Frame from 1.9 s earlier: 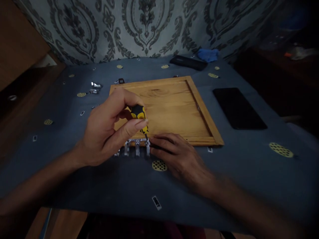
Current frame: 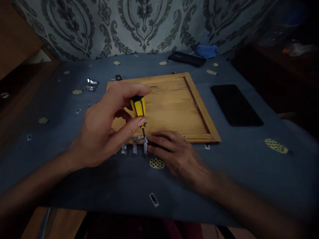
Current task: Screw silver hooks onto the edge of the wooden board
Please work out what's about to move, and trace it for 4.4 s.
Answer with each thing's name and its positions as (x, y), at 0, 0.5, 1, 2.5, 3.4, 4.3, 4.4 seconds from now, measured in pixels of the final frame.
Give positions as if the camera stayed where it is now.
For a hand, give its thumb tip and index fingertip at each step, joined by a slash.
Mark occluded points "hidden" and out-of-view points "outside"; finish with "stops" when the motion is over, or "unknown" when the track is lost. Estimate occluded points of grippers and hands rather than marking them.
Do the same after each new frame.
yellow and black screwdriver: (141, 114) (135, 113) (133, 113) (136, 114) (140, 117) stops
left hand: (142, 120)/(154, 93) (143, 117)/(148, 83) (141, 113)/(148, 90) (140, 116)/(145, 85) (144, 121)/(152, 97) (144, 119)/(158, 100) (140, 117)/(154, 95)

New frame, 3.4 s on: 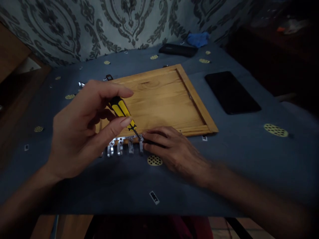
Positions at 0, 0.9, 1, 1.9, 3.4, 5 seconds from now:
left hand: (131, 120)/(133, 94) (130, 118)/(140, 97) (127, 116)/(136, 92) (124, 115)/(130, 84) (126, 117)/(133, 93) (124, 119)/(127, 92)

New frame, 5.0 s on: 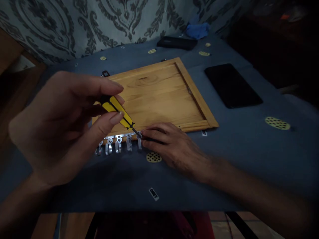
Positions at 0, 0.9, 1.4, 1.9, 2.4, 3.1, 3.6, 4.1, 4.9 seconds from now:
left hand: (117, 115)/(118, 85) (117, 120)/(123, 93) (136, 128)/(140, 89) (127, 118)/(136, 86) (125, 116)/(136, 89) (126, 122)/(138, 86) (127, 116)/(148, 88) (124, 116)/(140, 94) (121, 116)/(140, 93)

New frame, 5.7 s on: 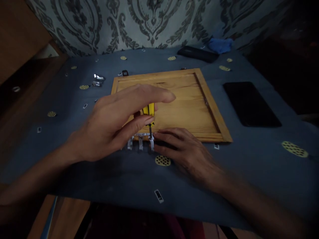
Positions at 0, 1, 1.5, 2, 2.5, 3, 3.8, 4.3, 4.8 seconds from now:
yellow and black screwdriver: (150, 116) (151, 114) (149, 108) (150, 111) (154, 114) (156, 115) (159, 116) (157, 116) (162, 118)
left hand: (151, 115)/(174, 101) (152, 120)/(177, 87) (154, 116)/(169, 78) (150, 113)/(169, 87) (152, 119)/(172, 93) (156, 120)/(183, 92) (164, 121)/(171, 100) (163, 119)/(175, 99) (167, 125)/(183, 100)

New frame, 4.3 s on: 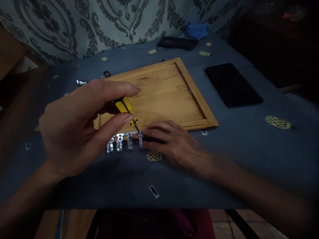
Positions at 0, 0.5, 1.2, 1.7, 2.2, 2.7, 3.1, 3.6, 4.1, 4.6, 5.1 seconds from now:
yellow and black screwdriver: (129, 114) (133, 115) (119, 107) (126, 112) (125, 114) (130, 114) (130, 115) (125, 112) stops
left hand: (135, 115)/(143, 93) (142, 121)/(148, 94) (125, 110)/(128, 75) (131, 116)/(145, 85) (137, 117)/(143, 95) (129, 119)/(144, 92) (140, 121)/(145, 97) (127, 114)/(136, 83) (126, 113)/(130, 89) (132, 114)/(131, 95) (131, 112)/(142, 91)

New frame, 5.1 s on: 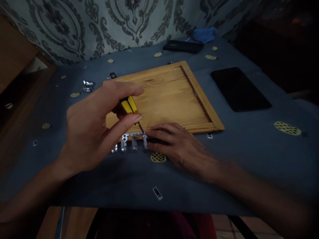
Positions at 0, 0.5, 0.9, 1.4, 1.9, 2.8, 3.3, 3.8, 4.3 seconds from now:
yellow and black screwdriver: (134, 112) (137, 113) (127, 107) (131, 111) (135, 111) (136, 114) (131, 111) (133, 114) (133, 113)
left hand: (138, 112)/(151, 92) (136, 114)/(153, 97) (130, 111)/(136, 84) (136, 115)/(143, 93) (137, 114)/(153, 90) (138, 113)/(153, 98) (133, 111)/(146, 94) (135, 113)/(155, 95) (139, 115)/(152, 97)

